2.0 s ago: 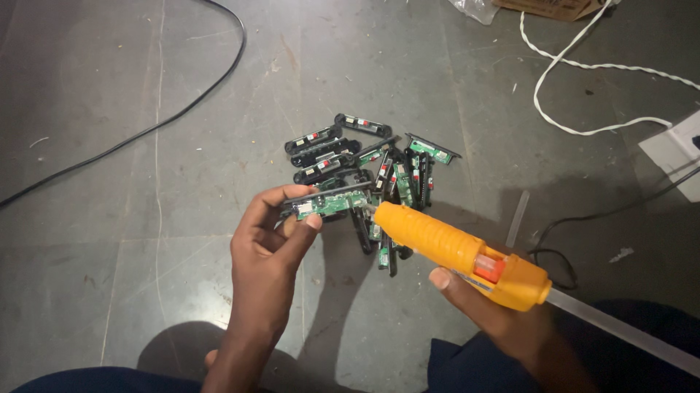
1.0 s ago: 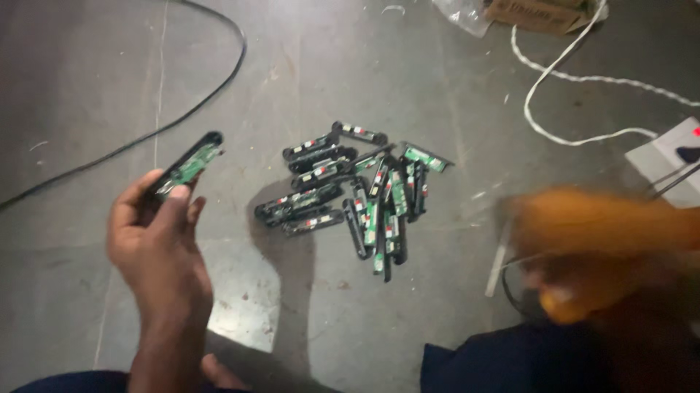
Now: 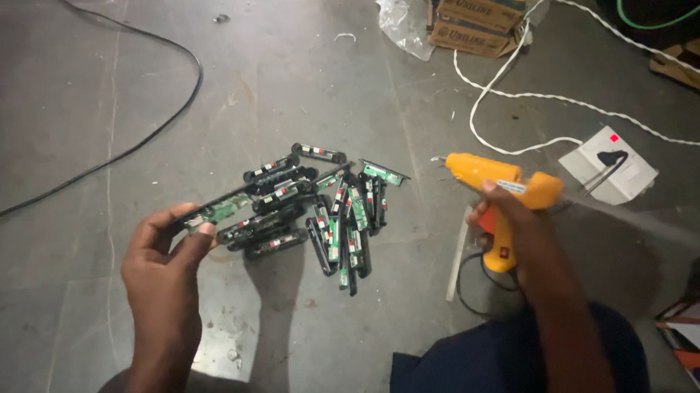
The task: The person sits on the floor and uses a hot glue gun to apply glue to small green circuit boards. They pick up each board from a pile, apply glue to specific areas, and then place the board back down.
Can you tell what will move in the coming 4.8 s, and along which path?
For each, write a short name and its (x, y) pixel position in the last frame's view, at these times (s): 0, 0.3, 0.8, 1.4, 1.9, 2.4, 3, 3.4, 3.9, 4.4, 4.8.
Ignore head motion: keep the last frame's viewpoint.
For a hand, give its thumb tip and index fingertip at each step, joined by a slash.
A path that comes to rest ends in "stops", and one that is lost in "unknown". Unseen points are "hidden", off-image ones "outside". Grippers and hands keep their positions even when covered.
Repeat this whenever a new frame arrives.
yellow hot glue gun: (505, 191) (480, 200) (444, 241) (455, 208) (464, 203) (445, 207) (433, 215) (433, 216) (430, 217) (425, 254) (420, 257)
green circuit board with black faceplate: (217, 210) (233, 213) (234, 215) (273, 216) (284, 217) (302, 222) (307, 223) (313, 229) (307, 241) (309, 242) (315, 244)
left hand: (206, 228)/(192, 207) (221, 231)/(208, 210) (224, 230)/(209, 210) (261, 236)/(250, 211) (268, 236)/(269, 215) (274, 243)/(292, 220) (284, 246)/(301, 226) (300, 254)/(300, 219) (319, 272)/(287, 192) (313, 275)/(292, 199) (320, 274)/(301, 201)
right hand: (491, 186)/(484, 206) (462, 202)/(462, 211) (441, 258)/(463, 242) (438, 221)/(430, 210) (458, 210)/(441, 223) (438, 219)/(427, 223) (418, 230)/(410, 232) (414, 231)/(406, 233) (415, 233)/(407, 234) (417, 276)/(408, 263) (406, 277)/(405, 270)

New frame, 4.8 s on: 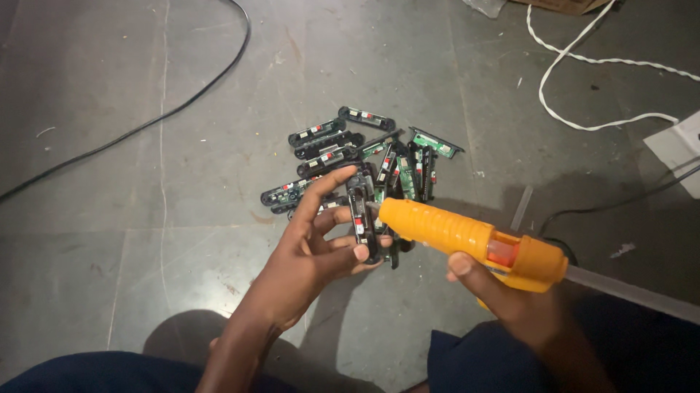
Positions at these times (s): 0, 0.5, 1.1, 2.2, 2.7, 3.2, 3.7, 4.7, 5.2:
yellow hot glue gun: (476, 242) (469, 244) (462, 246) (460, 253) (457, 258) (457, 261) (460, 256) (473, 251) (466, 256)
right hand: (458, 263)/(456, 254) (448, 266)/(449, 255) (442, 270)/(455, 249) (441, 280)/(446, 261) (436, 286)/(439, 263) (438, 289)/(441, 262) (441, 283)/(445, 264) (447, 275)/(455, 255) (445, 283)/(450, 270)

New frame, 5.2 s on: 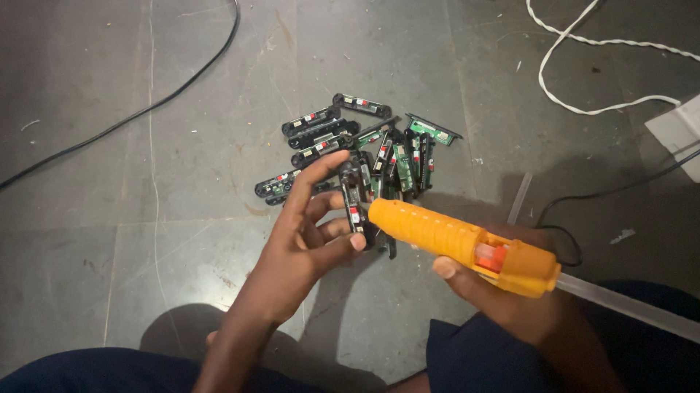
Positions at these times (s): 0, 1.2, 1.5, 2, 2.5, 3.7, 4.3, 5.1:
yellow hot glue gun: (464, 245) (539, 216) (569, 202) (486, 202) (436, 215) (506, 193) (470, 212) (456, 213)
green circuit board with black faceplate: (354, 201) (348, 202) (330, 191) (332, 194) (357, 202) (365, 189) (343, 166) (351, 173)
left hand: (364, 247)/(344, 155) (354, 235)/(326, 149) (331, 208)/(301, 142) (322, 203)/(295, 147) (349, 218)/(318, 158) (328, 201)/(324, 189) (299, 183)/(298, 167) (311, 189)/(310, 173)
right hand: (443, 272)/(448, 259) (517, 235)/(489, 228) (607, 222)/(529, 251) (434, 239)/(449, 215) (401, 237)/(411, 214) (476, 215)/(478, 199) (440, 249)/(442, 223) (432, 237)/(440, 222)

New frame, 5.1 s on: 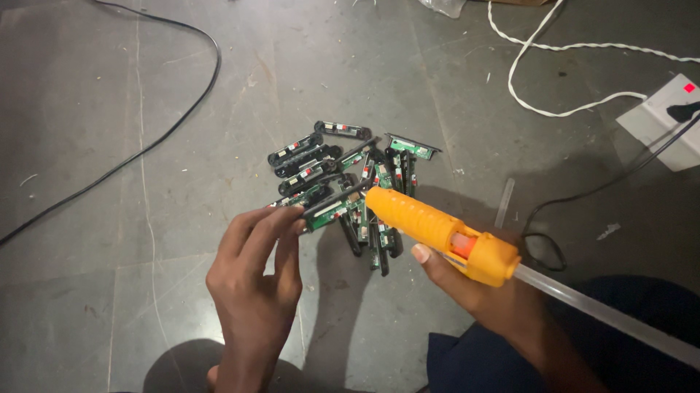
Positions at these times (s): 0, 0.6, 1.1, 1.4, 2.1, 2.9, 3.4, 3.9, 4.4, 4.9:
yellow hot glue gun: (442, 234) (440, 236) (440, 239) (443, 237) (442, 240) (439, 244) (504, 205) (469, 251) (437, 270) (432, 273)
green circuit board with black faceplate: (334, 205) (332, 204) (327, 204) (332, 205) (328, 205) (327, 202) (322, 201) (333, 194) (345, 199) (350, 202)
left hand: (296, 224)/(294, 209) (295, 225)/(291, 207) (293, 224)/(290, 207) (295, 225)/(292, 208) (293, 225)/(290, 209) (289, 224)/(286, 209) (284, 224)/(277, 209) (298, 229)/(292, 211) (311, 234)/(306, 216) (317, 237)/(311, 217)
right hand: (420, 259)/(428, 243) (418, 262)/(423, 247) (417, 264)/(420, 246) (421, 262)/(429, 251) (419, 267)/(425, 252) (417, 271)/(426, 255) (459, 226)/(467, 211) (450, 295)/(449, 271) (415, 297)/(417, 281) (408, 297)/(415, 272)

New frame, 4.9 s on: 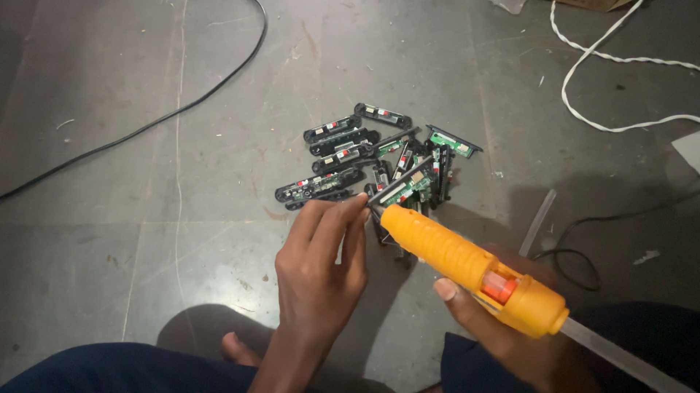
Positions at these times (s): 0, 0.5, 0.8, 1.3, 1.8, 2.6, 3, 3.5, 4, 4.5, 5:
yellow hot glue gun: (472, 270) (471, 274) (470, 275) (472, 277) (472, 279) (467, 282) (645, 205) (555, 231) (485, 261) (490, 263) (530, 199)
green circuit board with black faceplate: (401, 187) (405, 186) (403, 186) (401, 187) (397, 186) (388, 185) (379, 182) (380, 181) (390, 187) (393, 187) (434, 218)
left hand: (361, 218)/(361, 196) (358, 222)/(362, 198) (359, 220)/(361, 195) (356, 217)/(357, 197) (351, 214)/(352, 194) (348, 214)/(347, 197) (343, 212)/(338, 197) (343, 210)/(338, 195) (350, 216)/(346, 200) (356, 216)/(352, 203) (394, 239)/(391, 224)
right hand: (444, 291)/(453, 266) (440, 290)/(449, 275) (440, 292)/(449, 277) (443, 295)/(451, 282) (446, 299)/(452, 281) (446, 305)/(452, 288) (515, 262)/(528, 247) (522, 255)/(519, 228) (465, 291)/(469, 267) (465, 294)/(470, 267) (497, 205)/(500, 189)

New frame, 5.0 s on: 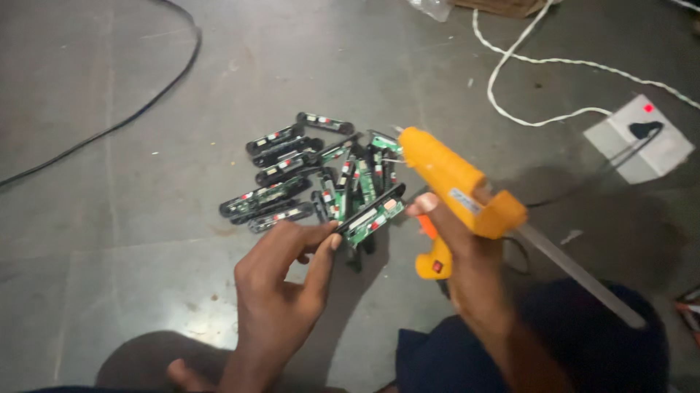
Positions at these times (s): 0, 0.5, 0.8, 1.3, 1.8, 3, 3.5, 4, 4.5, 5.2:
yellow hot glue gun: (457, 191) (453, 187) (455, 187) (454, 205) (421, 239) (407, 239) (410, 239) (415, 233) stops
green circuit board with black faceplate: (371, 216) (379, 229) (380, 233) (340, 210) (326, 191) stops
left hand: (335, 240)/(331, 226) (337, 246)/(335, 231) (337, 250)/(337, 238) (308, 233)/(304, 225) (293, 216)/(289, 205) (299, 222)/(293, 206) (293, 218)/(287, 208) stops
right hand: (429, 199)/(432, 185) (423, 204)/(424, 185) (427, 205)/(432, 185) (426, 226)/(431, 211) (400, 263)/(409, 251) (385, 257)/(407, 253) (388, 258)/(407, 256) (394, 253)/(405, 244) (394, 254)/(403, 242) (397, 254)/(409, 242)

